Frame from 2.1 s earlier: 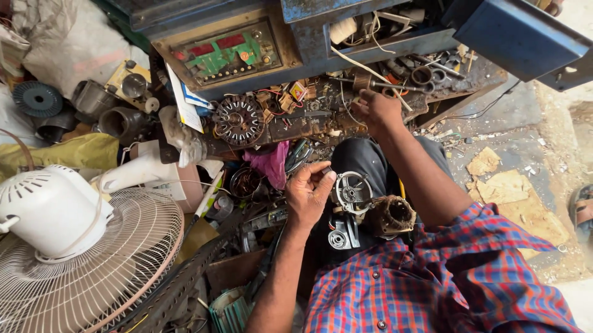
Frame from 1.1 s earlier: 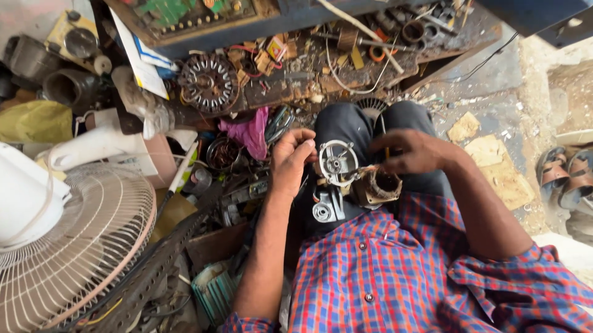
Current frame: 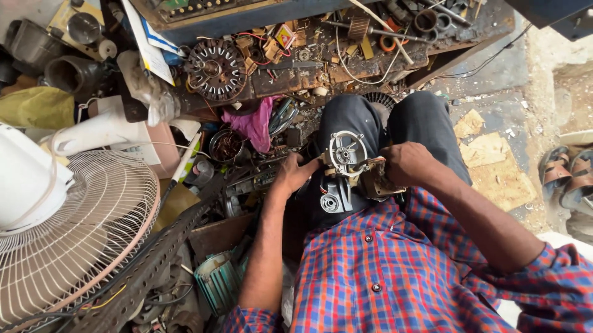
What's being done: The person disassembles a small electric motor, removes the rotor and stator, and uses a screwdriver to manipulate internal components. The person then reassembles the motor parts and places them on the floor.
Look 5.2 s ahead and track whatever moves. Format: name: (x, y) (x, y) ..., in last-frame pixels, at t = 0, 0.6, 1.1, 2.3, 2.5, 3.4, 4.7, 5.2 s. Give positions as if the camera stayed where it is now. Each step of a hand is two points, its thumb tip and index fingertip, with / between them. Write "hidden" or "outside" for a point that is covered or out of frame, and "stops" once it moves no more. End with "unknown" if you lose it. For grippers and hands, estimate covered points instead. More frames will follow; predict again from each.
brown motor stator: (380, 178) (384, 174) (383, 178) (489, 162) (542, 132) outside (517, 33) (522, 34)
silver motor end housing: (347, 153) (355, 144) (349, 148) (490, 110) (547, 77) outside (496, 21) (490, 29)
black plastic fan column with wires: hidden hidden hidden (416, 84) (456, 67) (505, 37) (437, 45) (432, 55)
left hand: (320, 162)/(303, 166) (316, 162)/(307, 161) (313, 167)/(310, 167) (404, 116)/(396, 110) (446, 92)/(434, 87) (513, 49)/(505, 54) (459, 31)/(455, 34) (454, 35)/(449, 39)
right hand: (393, 164)/(384, 158) (379, 170)/(375, 165) (392, 175)/(385, 163) (485, 169)/(473, 146) (535, 146)/(519, 124) outside/(585, 64) (514, 34)/(505, 32) (517, 33)/(512, 33)

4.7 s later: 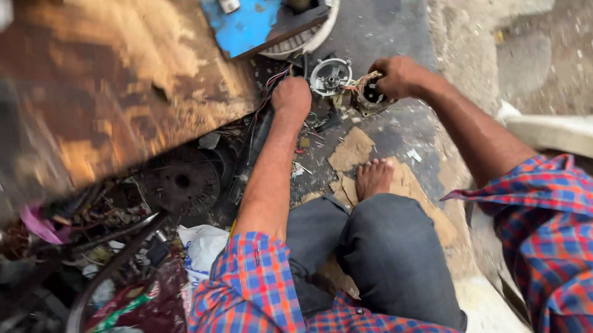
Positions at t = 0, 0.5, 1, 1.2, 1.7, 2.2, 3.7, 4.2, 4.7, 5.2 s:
brown motor stator: (372, 93) (372, 100) (361, 88) (353, 73) (370, 64) (373, 81) stops
silver motor end housing: (331, 78) (325, 94) (315, 91) (308, 74) (322, 56) (317, 101) stops
black plastic fan column with wires: (264, 125) (264, 140) (262, 146) (262, 132) (259, 116) (264, 160) stops
left hand: (298, 87)/(298, 89) (294, 94)/(295, 96) (289, 96)/(290, 97) (296, 100)/(283, 101) (292, 89)/(279, 92) (298, 116)/(300, 104) (440, 186)/(452, 176) (443, 173)/(467, 156) (447, 163)/(472, 142) (447, 168)/(465, 148)
right hand: (377, 83)/(372, 73) (372, 91)/(374, 80) (367, 78)/(356, 63) (361, 68)/(349, 53) (372, 58)/(369, 44) (382, 23)/outside (561, 71)/(559, 60) (487, 103)/(492, 103) (478, 90)/(478, 91) (486, 62)/(487, 69)

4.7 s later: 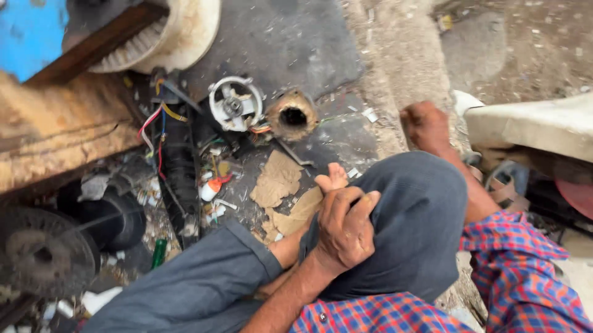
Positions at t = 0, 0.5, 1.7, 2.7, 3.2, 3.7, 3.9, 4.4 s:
brown motor stator: (292, 116) (292, 116) hidden (306, 135) (303, 137) (302, 141) (298, 139) (295, 142)
left hand: (361, 206)/(375, 186) (363, 211)/(372, 192) (290, 156)/(281, 130) (303, 151)/(294, 124) (301, 151)/(290, 124) (300, 156)/(291, 128) stops
right hand: (410, 98)/(411, 100) (413, 69)/(415, 75) (406, 108)/(403, 101) (420, 81)/(414, 77) (424, 68)/(417, 71) (428, 77)/(420, 74) (425, 114)/(426, 117) (429, 108)/(432, 115)

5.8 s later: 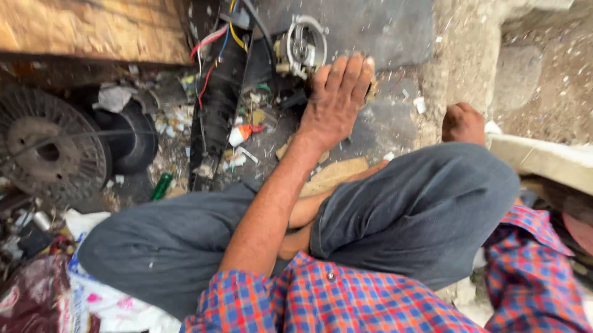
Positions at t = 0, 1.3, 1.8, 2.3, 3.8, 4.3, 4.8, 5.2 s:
brown motor stator: (359, 81) (364, 98) stops
left hand: (349, 100)/(366, 63) (312, 203)/(302, 179) (301, 201)/(296, 184) (307, 169)/(304, 154) (309, 145)/(309, 136) (311, 148)/(309, 139) stops
right hand: (449, 115)/(449, 118) (327, 174)/(313, 181) (321, 173)/(308, 176) (542, 76)/(528, 92) (461, 98)/(464, 93) (464, 95)/(464, 93) stops

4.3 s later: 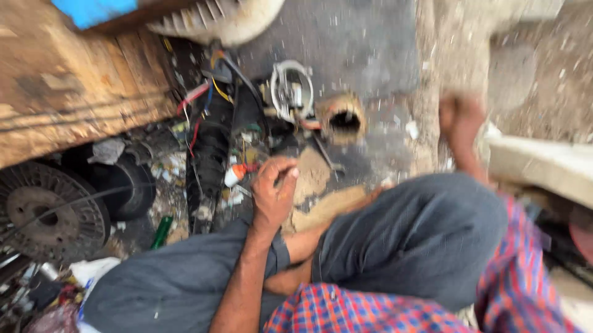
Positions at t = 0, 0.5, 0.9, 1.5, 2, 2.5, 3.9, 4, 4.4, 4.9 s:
left hand: (295, 168)/(293, 160) (295, 170)/(294, 163) (293, 170)/(291, 163) (295, 170)/(294, 163) (298, 174)/(297, 167) (294, 173)/(294, 167) (296, 175)/(297, 168) (296, 179)/(296, 171) (294, 174)/(294, 168) (317, 173)/(313, 157)
right hand: (449, 102)/(448, 100) (446, 99)/(449, 102) (449, 99)/(451, 99) (451, 97)/(454, 100) (451, 95)/(452, 97) (449, 104)/(451, 107) (445, 102)/(448, 105) (447, 101)/(449, 104) (444, 100)/(448, 102) (434, 98)/(437, 97)

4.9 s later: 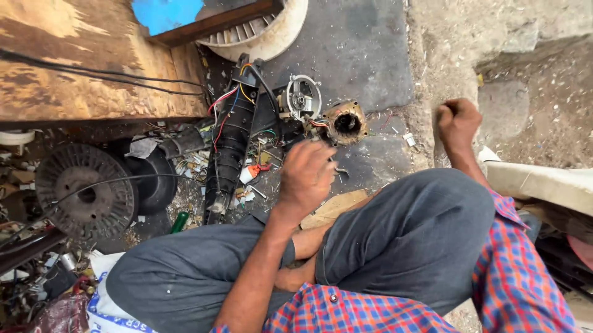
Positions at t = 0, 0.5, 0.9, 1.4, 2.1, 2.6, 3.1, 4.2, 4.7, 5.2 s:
brown motor stator: (346, 123) (364, 108) (361, 117) (361, 110) (360, 108) (355, 106) (353, 112) (355, 107) (353, 111) (355, 98)
left hand: (335, 165)/(333, 148) (361, 135)/(372, 83) (358, 135)/(374, 76) (355, 127)/(371, 73) (353, 124)/(368, 81) (350, 118)/(366, 76) (352, 118)/(368, 73) (351, 122)/(366, 72) (351, 123)/(366, 70) (352, 119)/(366, 67)
right hand: (443, 113)/(445, 112) (437, 125)/(438, 125) (437, 121)/(433, 123) (426, 126)/(429, 125) (436, 116)/(439, 117) (434, 117)/(433, 119) (435, 120)/(438, 122) (436, 118)/(438, 110) (446, 104)/(442, 102) (447, 109)/(447, 108)

